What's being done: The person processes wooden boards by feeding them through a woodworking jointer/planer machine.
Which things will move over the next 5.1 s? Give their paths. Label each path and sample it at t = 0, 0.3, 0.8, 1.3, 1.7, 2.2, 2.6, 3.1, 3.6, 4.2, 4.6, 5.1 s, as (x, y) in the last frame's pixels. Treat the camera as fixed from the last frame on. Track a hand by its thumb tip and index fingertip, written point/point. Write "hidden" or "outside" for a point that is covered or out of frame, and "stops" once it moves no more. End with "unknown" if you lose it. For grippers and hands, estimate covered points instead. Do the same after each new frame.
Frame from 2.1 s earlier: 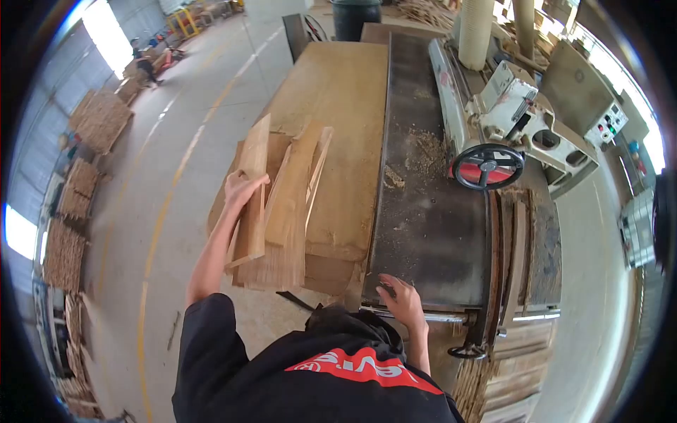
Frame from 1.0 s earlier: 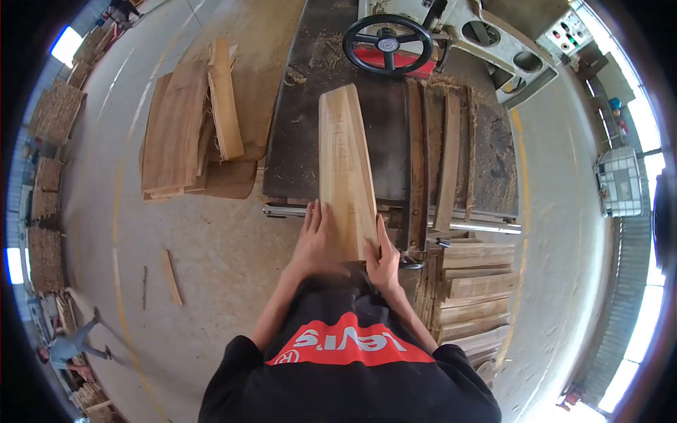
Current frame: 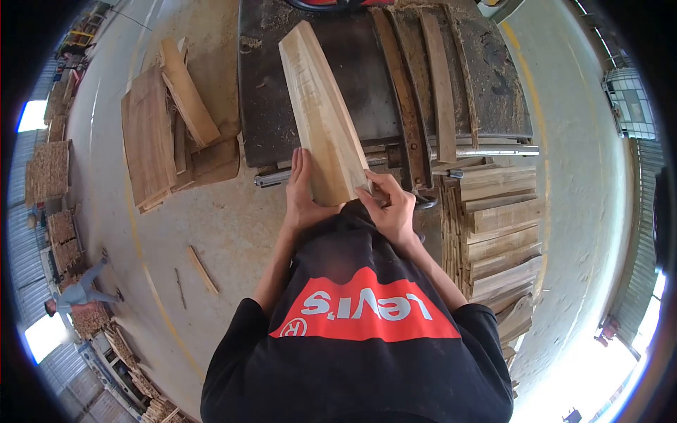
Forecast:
wide pale tapered board: (323, 116) (326, 106) (321, 100) (332, 82) (334, 60) (329, 34) (317, 24) (297, 7) (297, 7) hidden hidden hidden
narrow yellowish rough-edged board: (189, 93) (189, 93) (189, 93) (189, 93) (189, 93) (189, 93) (189, 93) (189, 81) (258, 80) (327, 88) (351, 76) (349, 55)
long thin brown wood strip: (440, 85) (440, 85) (437, 84) (368, 73) (375, 69) (376, 73) (375, 64) (375, 68) (374, 65) (375, 68) (376, 70) (377, 65)
left hand: (339, 201)/(304, 148) (330, 190)/(310, 139) (339, 195)/(306, 133) (348, 177)/(321, 122) (349, 148)/(322, 91) (340, 97)/(313, 43) (311, 60)/(280, 35) (206, 111)/(179, 103) (254, 106)/(246, 97) (362, 167)/(327, 117) (367, 164)/(348, 106) (356, 100)/(340, 53)
right hand: (360, 191)/(369, 174) (378, 180)/(385, 168) (434, 125)/(451, 115) (367, 123)/(377, 97) (369, 128)/(376, 102) (367, 126)/(374, 102) (366, 129)/(369, 107) (364, 130)/(364, 115) (365, 130)/(366, 113) (373, 125)/(377, 107) stops

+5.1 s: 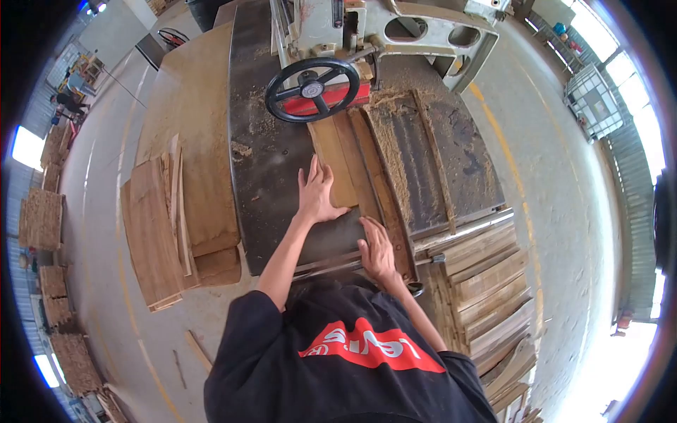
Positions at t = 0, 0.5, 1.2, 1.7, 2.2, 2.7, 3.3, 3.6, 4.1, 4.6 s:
narrow yellowish rough-edged board: (333, 164) (318, 143) (306, 126) hidden hidden hidden hidden hidden hidden hidden
wide reddish-brown board: (151, 231) (151, 231) (152, 233) (252, 221) (291, 211) (325, 193) (320, 161) (312, 148) (284, 125) (284, 125)
medium pale pinkish board: hidden hidden hidden (153, 239) (153, 239) (153, 239) (153, 239) (153, 239) (151, 231) (245, 215)
left hand: (343, 210)/(326, 167) (305, 171)/(271, 145) (179, 236)/(136, 235) (222, 229)/(245, 214) (317, 288)/(280, 240) (353, 277)/(320, 226) (336, 206)/(304, 152) (310, 179)/(275, 138) (169, 234)/(137, 237) (226, 217)/(236, 210)
right hand: (359, 240)/(364, 220) (352, 240)/(352, 223) (352, 241)/(350, 227) (354, 241)/(353, 226) (360, 242)/(359, 225) (362, 241)/(364, 220) (358, 236)/(366, 215) (354, 234)/(357, 215) stops

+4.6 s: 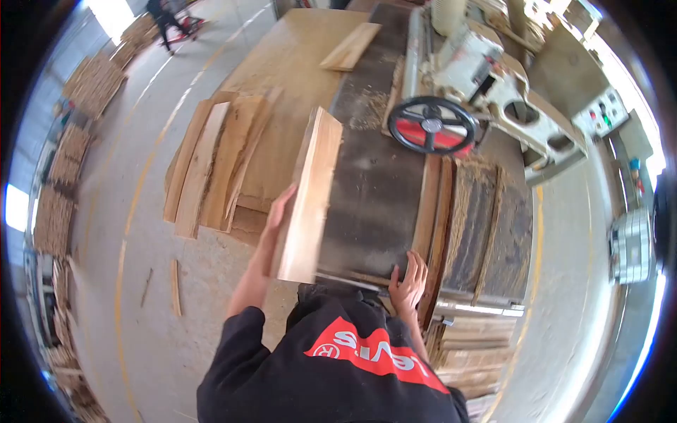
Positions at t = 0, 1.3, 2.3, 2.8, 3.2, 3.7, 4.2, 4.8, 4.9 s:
wide pale tapered board: (351, 47) (351, 47) (299, 83) (317, 155) (379, 232) (415, 253) (355, 165) (290, 27) (290, 27)
narrow yellowish rough-edged board: (411, 152) (411, 152) (411, 152) (411, 152) (411, 152) (411, 152) (411, 152) (334, 72) (326, 83)
medium pale pinkish board: (310, 196) (408, 214) (408, 158) stops
left hand: (295, 188)/(304, 187) (393, 272)/(403, 214) (316, 116)/(287, 99) (329, 215)/(298, 183) (367, 280)/(341, 239) (376, 309)/(371, 260) (348, 233)/(332, 183) (329, 95)/(313, 82) (333, 91)/(315, 80)
right hand: (400, 267)/(412, 252) (412, 272)/(424, 257) (398, 262)/(410, 250) (400, 265)/(413, 252) (409, 270)/(418, 257) (412, 272)/(421, 260) (407, 270)/(415, 257) (409, 257)/(415, 249) (408, 254)/(414, 248)

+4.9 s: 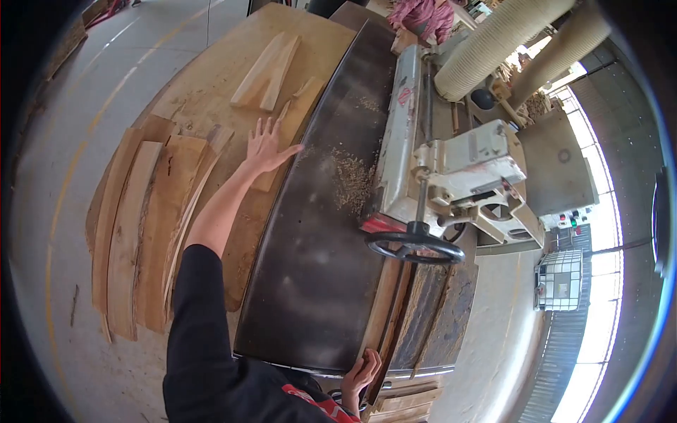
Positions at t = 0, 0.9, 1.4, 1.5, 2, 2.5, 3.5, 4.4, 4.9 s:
narrow yellowish rough-edged board: (290, 129) (265, 61) (242, 60) stops
wide reddish-brown board: hidden (360, 47) (314, 110) (314, 103) (274, 72) stops
narrow thick bark-edged plank: (111, 215) (111, 215) (111, 215) (111, 215) (111, 215) (111, 215) (192, 259) (338, 321) (308, 335)
left hand: (298, 149)/(277, 124) (289, 94)/(278, 77) (329, 140)/(330, 114) (325, 130)/(328, 108) (283, 91)/(282, 81) (140, 188)/(118, 161) (186, 282)/(210, 271) (326, 387)/(330, 358) (296, 401)/(302, 373)
right hand: (363, 358)/(369, 351) (361, 350)/(368, 348) (359, 348)/(369, 347) (361, 348)/(367, 346) (363, 345)/(369, 344) (355, 350)/(368, 346) (356, 360)/(366, 354) (373, 373)/(373, 362) (369, 371)/(370, 361)

